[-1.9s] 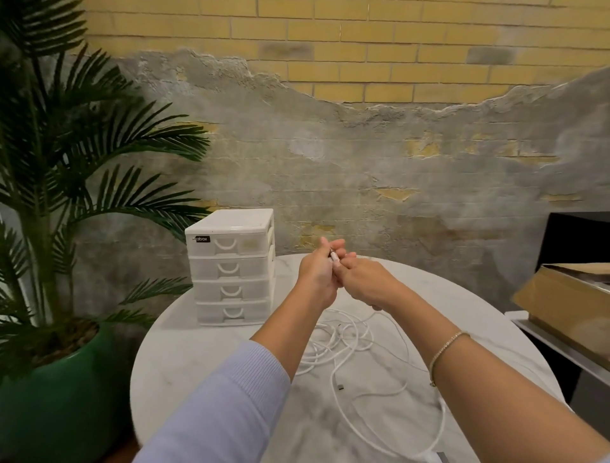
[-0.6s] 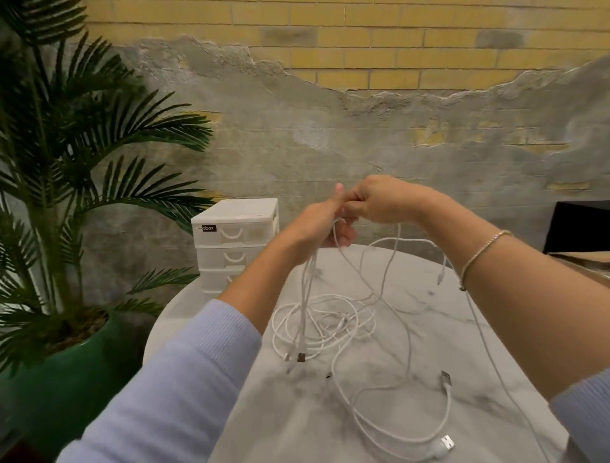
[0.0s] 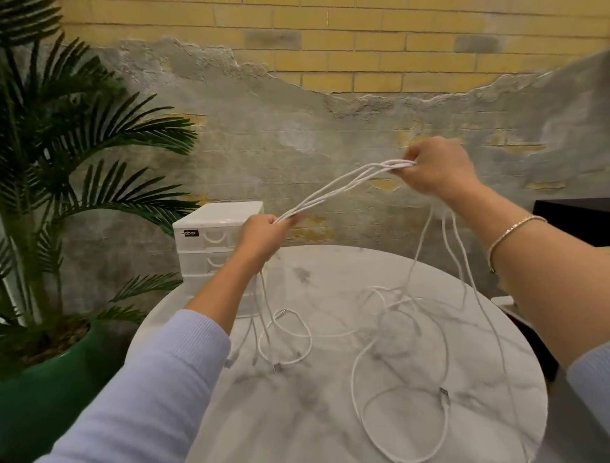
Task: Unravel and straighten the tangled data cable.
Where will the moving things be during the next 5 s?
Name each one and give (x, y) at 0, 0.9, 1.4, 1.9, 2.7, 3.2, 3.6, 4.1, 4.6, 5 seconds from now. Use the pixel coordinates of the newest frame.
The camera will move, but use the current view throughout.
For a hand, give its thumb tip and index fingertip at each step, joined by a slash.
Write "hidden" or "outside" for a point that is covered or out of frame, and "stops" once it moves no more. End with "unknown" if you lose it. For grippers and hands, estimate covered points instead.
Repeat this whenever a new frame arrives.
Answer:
bunch of white data cables: (345, 181) (391, 211) (376, 217) (373, 221) (377, 237) (356, 252) (357, 275) (339, 298) (322, 301) (313, 299)
left hand: (302, 208)/(280, 231) (389, 301)/(364, 299) (307, 241)/(305, 244) (297, 241)/(299, 241) (322, 227)/(317, 238) (367, 260)/(352, 266) (320, 272)/(309, 299) (344, 284)/(341, 293) (322, 309)/(306, 304) (297, 271)/(304, 285)
right hand: (380, 160)/(399, 169) (385, 162)/(390, 191) (414, 205)/(416, 220) (417, 200)/(439, 200) (423, 290)/(437, 274) (358, 253)/(363, 265) (390, 260)/(397, 280) (328, 260)/(332, 302) (328, 292)/(331, 314) (326, 297)/(326, 313)

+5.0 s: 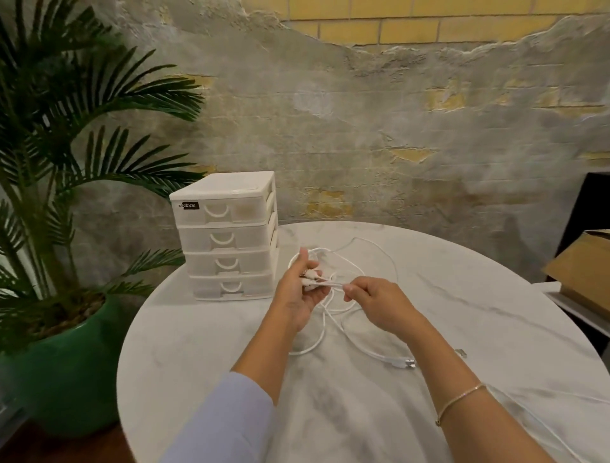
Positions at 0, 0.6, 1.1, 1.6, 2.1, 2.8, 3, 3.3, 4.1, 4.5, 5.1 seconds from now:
bunch of white data cables: (329, 284) (338, 279) (409, 249) (398, 257) (372, 272) (400, 271) (413, 273) (425, 279) (373, 254) (359, 263) (433, 252)
white USB cable with white plug: (338, 325) (338, 325) (354, 310) (350, 288) (343, 279) (308, 264) (292, 270) (263, 255) (332, 260) (344, 270) (365, 276)
white USB cable with silver plug: (322, 329) (322, 329) (322, 329) (322, 329) (322, 329) (335, 290) (330, 287) (323, 288) (276, 323) stops
left hand: (310, 250)/(319, 267) (318, 246)/(339, 262) (377, 350)/(376, 344) (345, 286)/(348, 299) (341, 270)/(348, 293) (291, 250)/(304, 254) (269, 245)/(281, 247) (230, 246)/(235, 239) (344, 265)/(349, 280) (354, 276)/(365, 275) (338, 279)/(334, 295)
right hand: (344, 281)/(344, 300) (347, 273)/(341, 292) (414, 255)/(401, 269) (400, 261)/(389, 276) (355, 282)/(358, 286) (392, 278)/(395, 291) (408, 279)/(410, 293) (424, 287)/(422, 296) (366, 256)/(354, 269) (351, 265)/(354, 285) (425, 249)/(414, 263)

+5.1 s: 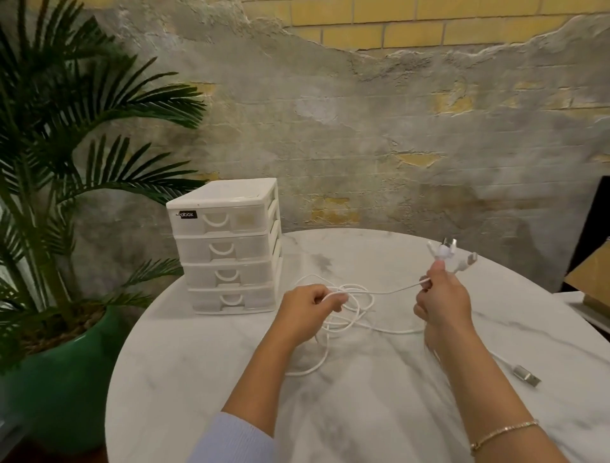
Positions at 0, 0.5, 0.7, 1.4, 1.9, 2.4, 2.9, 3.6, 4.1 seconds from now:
bunch of white data cables: (448, 263) (510, 239) (514, 238) (475, 166) (367, 204) (501, 184) (509, 190) (532, 162) (479, 201)
white USB cable with white plug: (376, 292) (373, 233) (377, 225) (354, 205) (324, 201) (373, 201) (347, 268) (447, 326) (428, 342)
white USB cable with silver plug: (338, 325) (338, 325) (338, 325) (338, 325) (338, 325) (338, 325) (338, 325) (338, 325) (273, 348)
left hand: (345, 292)/(341, 310) (264, 257)/(277, 263) (253, 228)/(262, 231) (301, 158)/(311, 191) (312, 204)/(313, 200) (286, 248)/(278, 258) (278, 209)/(284, 240) (437, 304)/(423, 331) (358, 345)/(343, 348)
right hand: (439, 259)/(428, 274) (551, 151)/(543, 171) (565, 153)/(545, 177) (457, 127)/(454, 156) (337, 190)/(347, 203) (514, 126)/(495, 145) (484, 183)/(499, 195) (504, 144)/(495, 170) (455, 192)/(447, 214)

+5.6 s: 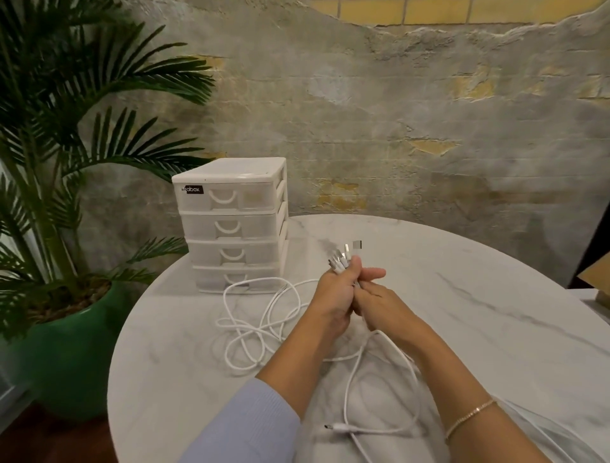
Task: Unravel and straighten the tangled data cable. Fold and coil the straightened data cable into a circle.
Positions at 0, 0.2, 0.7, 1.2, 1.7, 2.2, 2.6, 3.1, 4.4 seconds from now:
bunch of white data cables: (351, 277) (353, 287) (381, 253) (404, 169) (409, 166) (396, 285) (337, 368) (319, 356) (262, 319)
left hand: (357, 256)/(383, 275) (342, 245)/(352, 259) (296, 181)/(301, 192) (203, 146)/(209, 157) (212, 182)/(224, 191) (216, 208)/(226, 218) (214, 205)/(225, 216) (197, 181)/(212, 182) (249, 268)/(239, 281)
right hand: (345, 283)/(329, 287) (362, 301)/(358, 312) (428, 285)/(434, 284) (605, 126)/(598, 125) (523, 83)/(554, 83) (465, 222)/(471, 215) (360, 307)/(384, 318) (386, 306)/(383, 308) (276, 330)/(271, 344)

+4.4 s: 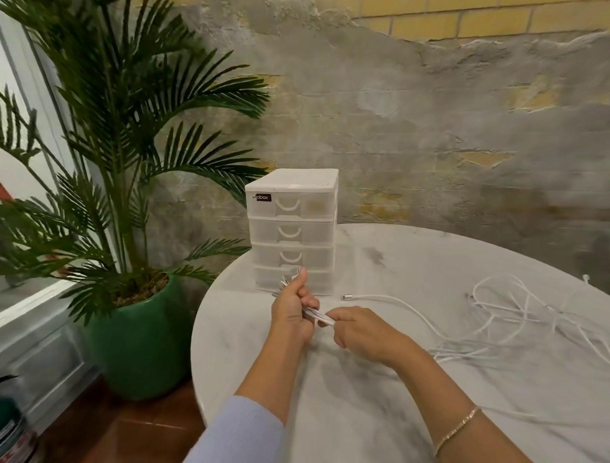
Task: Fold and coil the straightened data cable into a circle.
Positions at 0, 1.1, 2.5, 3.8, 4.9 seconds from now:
bunch of white data cables: (322, 318) (348, 309) (360, 314) (366, 325) (345, 326)
left hand: (310, 270)/(302, 281) (312, 273)/(325, 301) (345, 322)/(346, 321) (358, 340)/(354, 352) (324, 320)/(308, 333)
right hand: (336, 328)/(331, 341) (367, 275)/(375, 305) (373, 279)/(390, 311) (374, 285)/(389, 316) (364, 303)/(369, 322)

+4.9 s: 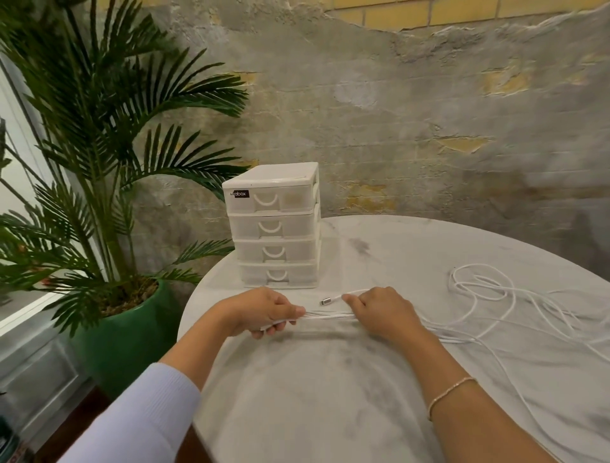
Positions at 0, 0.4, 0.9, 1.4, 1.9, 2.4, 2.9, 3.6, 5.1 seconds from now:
bunch of white data cables: (329, 315) (315, 323) (339, 316) (387, 331) (394, 330) (409, 332) (329, 316) (330, 311) (312, 315)
left hand: (307, 311)/(292, 325) (293, 319)/(289, 314) (340, 314)/(337, 316) (344, 312)/(325, 324) (342, 308)/(324, 320) (327, 302)/(323, 306) (325, 298)/(301, 321) (315, 294)/(303, 308) (254, 302)/(256, 302)
right hand: (346, 291)/(354, 310) (333, 293)/(328, 296) (337, 289)/(345, 311) (420, 306)/(423, 303) (457, 292)/(483, 290) (317, 296)/(324, 289) (338, 313)/(343, 322) (352, 309)/(349, 324) (355, 333)/(357, 346)

